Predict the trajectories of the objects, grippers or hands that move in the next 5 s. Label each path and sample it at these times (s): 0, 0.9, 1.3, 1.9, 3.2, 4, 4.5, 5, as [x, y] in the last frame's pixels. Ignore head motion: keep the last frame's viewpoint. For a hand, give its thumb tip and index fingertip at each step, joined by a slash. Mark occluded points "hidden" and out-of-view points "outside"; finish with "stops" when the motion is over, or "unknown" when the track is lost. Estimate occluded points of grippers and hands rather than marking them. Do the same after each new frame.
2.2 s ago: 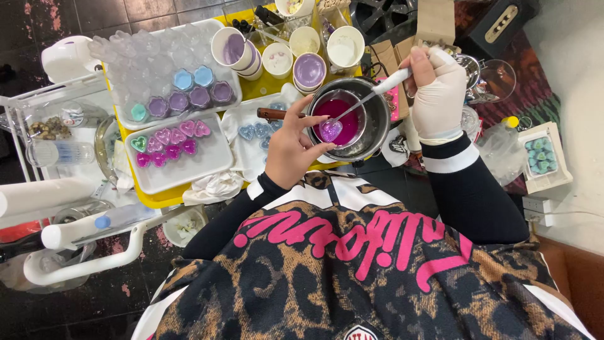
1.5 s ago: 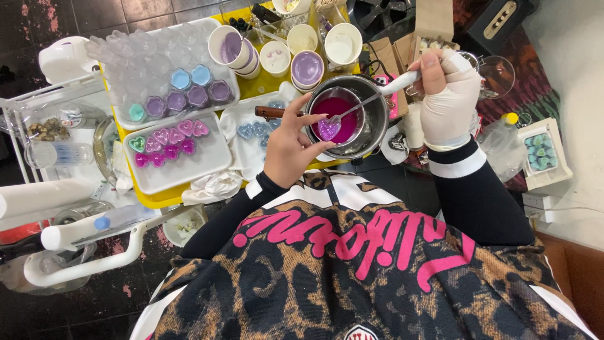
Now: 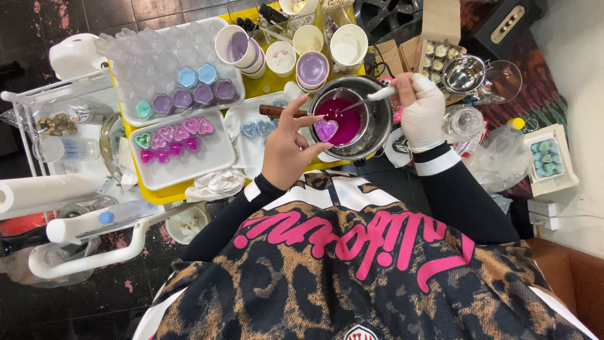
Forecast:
metal spoon with white handle: [361, 102] [382, 94] [380, 98] [377, 105] [375, 107] [363, 121] [366, 118] [395, 97]
right hand: [401, 78]/[392, 83] [437, 54]/[424, 68] [437, 54]/[422, 69] [432, 68]/[418, 78] [433, 86]/[420, 91] [399, 121]/[400, 117] [408, 117]/[407, 115] [465, 81]/[453, 87]

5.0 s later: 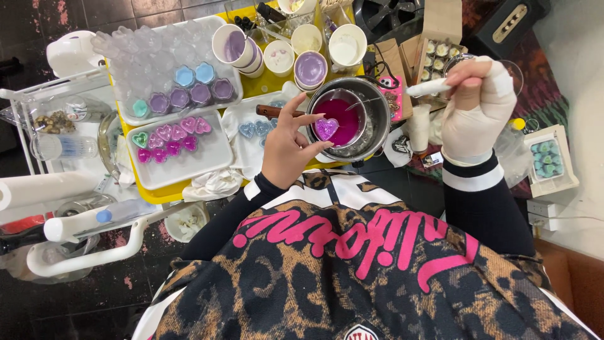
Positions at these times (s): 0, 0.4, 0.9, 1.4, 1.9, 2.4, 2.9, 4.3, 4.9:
metal spoon with white handle: [396, 94] [360, 96] [355, 104] [360, 102] [382, 88] [376, 94] [375, 93] [384, 87] [356, 95]
left hand: [329, 145]/[301, 94] [328, 145]/[301, 95] [324, 144]/[294, 94] [324, 143]/[294, 93] [327, 140]/[299, 93] [333, 137]/[307, 89] [333, 139]/[306, 88] [326, 139]/[298, 86] [322, 139]/[295, 79]
right hand: [467, 79]/[455, 85] [399, 78]/[392, 78] [381, 66]/[374, 79] [395, 61]/[386, 74] [432, 40]/[420, 56] [424, 43]/[412, 59] [421, 42]/[408, 59] [458, 50]/[439, 64] [392, 73]/[383, 80]

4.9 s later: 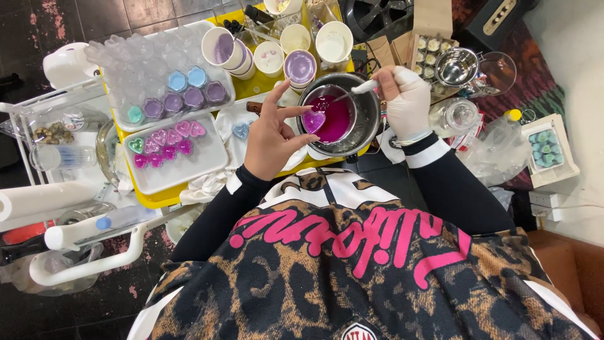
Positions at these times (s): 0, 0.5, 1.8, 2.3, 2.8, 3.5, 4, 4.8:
metal spoon with white handle: [347, 94] [350, 107] [366, 99] [364, 97] [366, 90] [357, 108] [384, 93] [349, 104]
purple-pink glittery heart mold: [312, 121] [312, 121] [321, 120] [325, 124] [324, 126] [324, 125] [323, 124] [312, 121]
left hand: [315, 139]/[285, 82] [315, 140]/[286, 82] [324, 137]/[294, 85] [328, 142]/[299, 87] [328, 144]/[300, 88] [327, 143]/[299, 88] [325, 142]/[297, 86] [312, 138]/[283, 77]
right hand: [382, 71]/[374, 78] [383, 68]/[374, 82] [411, 52]/[400, 67] [401, 46]/[391, 64] [402, 31]/[393, 52] [388, 91]/[390, 96] [457, 61]/[440, 74] [380, 68]/[373, 81]

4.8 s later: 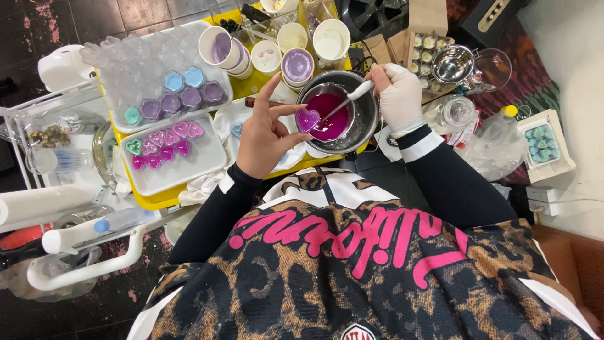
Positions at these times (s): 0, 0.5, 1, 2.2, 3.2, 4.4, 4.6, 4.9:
metal spoon with white handle: [343, 103] [354, 99] [381, 89] [360, 94] [358, 106] [354, 101] [357, 100] [368, 104]
purple-pink glittery heart mold: [307, 120] [310, 121] [319, 118] [323, 122] [321, 124] [327, 134] [331, 139] [337, 144]
left hand: [307, 137]/[276, 76] [310, 139]/[279, 82] [320, 137]/[291, 81] [324, 141]/[297, 84] [323, 142]/[295, 86] [325, 151]/[296, 95] [328, 156]/[297, 98] [330, 158]/[296, 97]
right hand: [374, 67]/[368, 80] [392, 61]/[383, 73] [437, 43]/[424, 60] [397, 43]/[389, 61] [401, 88]/[400, 94] [380, 71]/[375, 70] [384, 70]/[390, 52] [372, 138]/[351, 117]

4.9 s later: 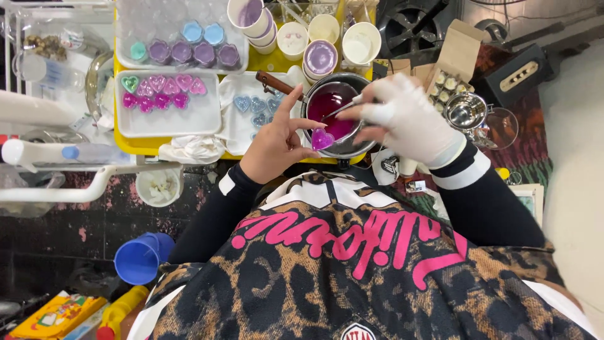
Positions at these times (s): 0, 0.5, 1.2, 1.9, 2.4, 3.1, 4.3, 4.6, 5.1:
purple-pink glittery heart mold: [322, 140] [310, 151] [247, 147] [225, 116] [218, 107] [199, 92] stops
left hand: [313, 153]/[296, 85] [312, 162]/[281, 88] [247, 156]/[193, 96] [198, 162]/[147, 110] [190, 171]/[142, 121] [188, 168]/[145, 119] [190, 160]/[178, 124] [216, 150]/[216, 137] [256, 147]/[248, 124]
right hand: [355, 142]/[341, 116] [333, 151]/[314, 140] [289, 158]/[276, 131] [245, 130]/[253, 108] [241, 119]/[249, 98] [239, 122]/[251, 106] [246, 118]/[246, 104] [265, 137]/[265, 123] [361, 132]/[362, 128]

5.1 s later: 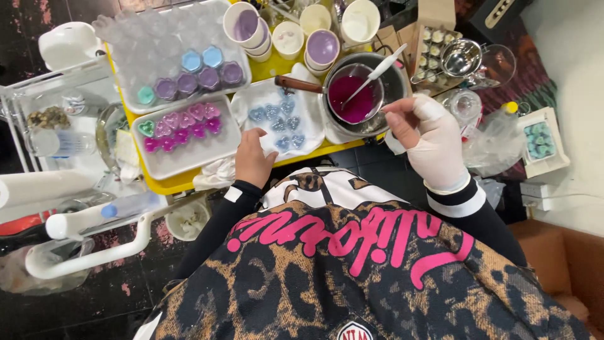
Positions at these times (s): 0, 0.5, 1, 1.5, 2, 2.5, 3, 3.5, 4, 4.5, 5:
metal spoon with white handle: [372, 77] [372, 77] [372, 68] [395, 64] [387, 69] [374, 56] [367, 66] [383, 52] [424, 41] [440, 36] [437, 34]
blue glittery heart mold: [282, 144] [282, 144] [282, 132] [278, 130] [272, 125] [306, 111] [315, 101] [325, 85] [353, 71] [368, 66] [367, 69]
left hand: [275, 154]/[262, 134] [282, 152]/[269, 131] [286, 145]/[268, 125] [282, 141]/[263, 123] [275, 131]/[252, 113] [304, 131]/[290, 107] [315, 127]/[294, 100] [321, 117]/[307, 86] [346, 106]/[328, 67] [357, 101]/[340, 58] [355, 106]/[335, 58]
right hand: [388, 117]/[388, 112] [412, 75]/[412, 70] [389, 48]/[383, 51] [397, 68]/[394, 69] [399, 65]/[392, 67] [391, 46]/[379, 46] [384, 47]/[375, 52] [411, 39]/[398, 42] [455, 38]/[446, 39] [468, 34]/[455, 38] [461, 37]/[448, 41]

